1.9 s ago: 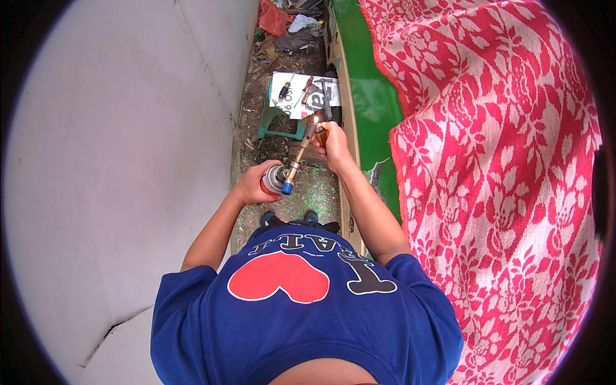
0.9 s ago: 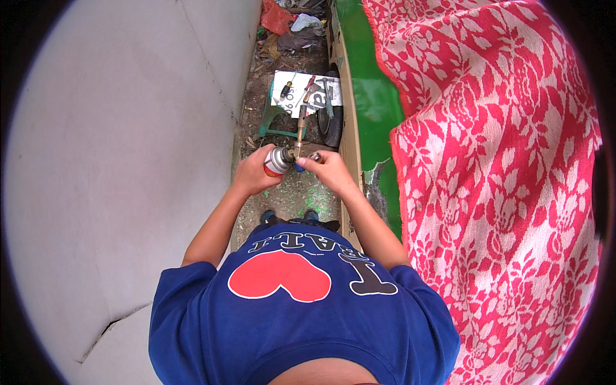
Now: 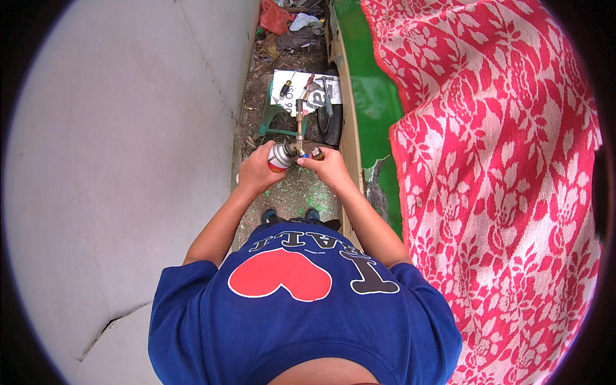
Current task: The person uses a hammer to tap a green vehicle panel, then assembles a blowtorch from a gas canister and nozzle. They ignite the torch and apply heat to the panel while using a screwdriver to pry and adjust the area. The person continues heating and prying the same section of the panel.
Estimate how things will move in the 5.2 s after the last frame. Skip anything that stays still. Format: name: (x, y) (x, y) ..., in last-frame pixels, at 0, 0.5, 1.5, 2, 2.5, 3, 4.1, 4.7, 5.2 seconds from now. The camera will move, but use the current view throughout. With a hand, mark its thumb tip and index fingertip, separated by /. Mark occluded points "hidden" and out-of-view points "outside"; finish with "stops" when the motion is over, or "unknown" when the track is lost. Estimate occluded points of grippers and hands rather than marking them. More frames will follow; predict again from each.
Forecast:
gas canister blowtorch: (282, 155) (282, 157) (276, 157) (275, 159) (272, 153) (277, 160) (276, 158) (267, 152) (280, 141)
yellow lighter: (318, 155) (317, 156) (316, 156) (311, 157) (310, 155) (303, 175) (382, 172) (392, 164) (387, 160)
left hand: (285, 171)/(273, 142) (284, 173)/(273, 145) (279, 172)/(266, 145) (278, 175)/(266, 147) (277, 168)/(263, 140) (290, 172)/(272, 147) (282, 175)/(272, 140) (273, 171)/(261, 141) (289, 161)/(277, 123)
right hand: (299, 162)/(308, 163) (301, 160)/(304, 167) (301, 156)/(302, 165) (293, 162)/(301, 166) (294, 158)/(298, 166) (301, 158)/(291, 175) (382, 159)/(373, 166) (392, 152)/(383, 160) (391, 145)/(383, 154)

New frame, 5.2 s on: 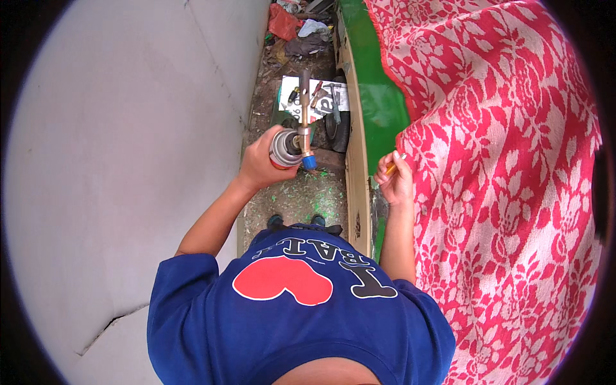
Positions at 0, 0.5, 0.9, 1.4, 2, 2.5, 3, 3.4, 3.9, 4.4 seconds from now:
gas canister blowtorch: (287, 147) (272, 170) (269, 157) (290, 157) (294, 163) (295, 164) (292, 165) (291, 171) (288, 177) (289, 178)
yellow lighter: (393, 167) (388, 153) (390, 154) (342, 160) (332, 165) (331, 165) (327, 166) (345, 148) (334, 135) (332, 135)
left hand: (296, 167)/(284, 129) (274, 182)/(267, 154) (275, 169)/(262, 140) (292, 174)/(282, 142) (293, 180)/(284, 150) (293, 180)/(286, 149) (290, 182)/(284, 151) (289, 186)/(287, 155) (287, 193)/(286, 162) (288, 194)/(287, 163)
right hand: (397, 153)/(389, 161) (378, 147)/(381, 153) (380, 144)/(382, 150) (324, 158)/(322, 162) (313, 166)/(319, 171) (313, 169)/(317, 172) (309, 173)/(319, 173) (344, 130)/(338, 147) (336, 123)/(327, 138) (335, 123)/(329, 139)

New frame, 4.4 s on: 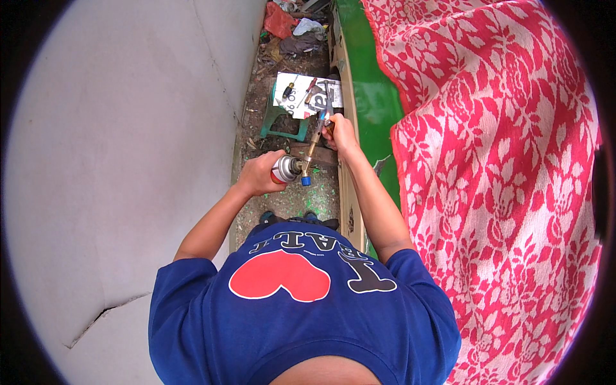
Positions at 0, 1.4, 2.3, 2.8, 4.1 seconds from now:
gas canister blowtorch: (286, 168) (274, 156) (275, 126) (271, 123) (268, 122)
yellow lighter: (329, 127) (343, 164) (322, 108) (301, 99) (298, 100)
left hand: (284, 185)/(284, 154) (277, 171)/(273, 143) (280, 135)/(272, 119) (274, 130)/(267, 116) (272, 129)/(266, 115)
right hand: (332, 115)/(326, 131) (349, 161)/(336, 156) (318, 115)/(323, 112) (300, 108)/(304, 103) (314, 96)/(315, 92)

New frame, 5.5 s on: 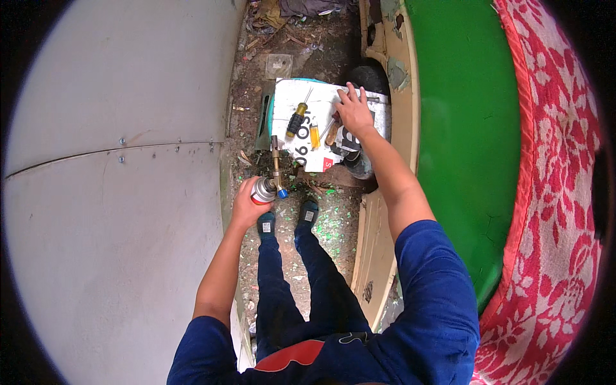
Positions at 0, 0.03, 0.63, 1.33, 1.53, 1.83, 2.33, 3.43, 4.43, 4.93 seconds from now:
gas canister blowtorch: (265, 191) (264, 191) (275, 215) (328, 318) (332, 334) (329, 346) (326, 340) (336, 324) stops
red-handled screwdriver: (333, 119) (334, 118) (368, 183) (366, 347) (360, 358) (354, 367) (344, 378) (351, 368) stops
left hand: (272, 205)/(258, 177) (272, 205)/(258, 177) (277, 234)/(271, 197) (318, 326)/(335, 313) (324, 340)/(341, 329) (323, 352)/(337, 340) (320, 345)/(333, 336) (331, 331)/(341, 318) stops
right hand: (342, 110)/(339, 105) (343, 110)/(341, 105) (369, 193)/(374, 189) (357, 351)/(360, 347) (353, 361)/(355, 358) (346, 370)/(349, 367) (336, 380)/(339, 378) (345, 371)/(345, 367) (343, 370)/(341, 366) (342, 368)/(341, 364)

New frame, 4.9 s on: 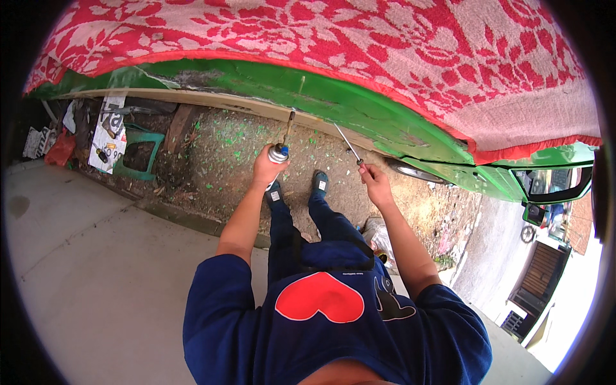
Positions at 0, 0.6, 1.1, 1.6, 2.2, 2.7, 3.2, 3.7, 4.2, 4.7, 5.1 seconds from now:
gas canister blowtorch: (278, 154) (278, 153) (289, 162) (321, 166) (335, 170) (339, 167) (341, 170) (342, 167) (341, 167) (340, 166) (345, 169)
red-handled screwdriver: (359, 161) (361, 160) (373, 170) (412, 180) (412, 171) (410, 171) (405, 161) (406, 162) (409, 165) (409, 168) (411, 170)
left hand: (288, 162)/(273, 146) (288, 161)/(274, 146) (297, 173)/(285, 153) (328, 176)/(316, 157) (344, 176)/(330, 162) (349, 175)/(335, 161) (352, 176)/(336, 162) (353, 174)/(338, 160) (352, 174)/(337, 160) (351, 174)/(336, 160) (355, 176)/(341, 162)
right hand: (361, 170)/(360, 170) (361, 171)/(361, 171) (373, 180)/(372, 180) (412, 188)/(409, 188) (414, 181)/(411, 180) (411, 180)/(409, 177) (407, 170)/(406, 170) (407, 171)/(405, 169) (410, 174)/(408, 173) (410, 176)/(409, 175) (413, 178)/(411, 178)

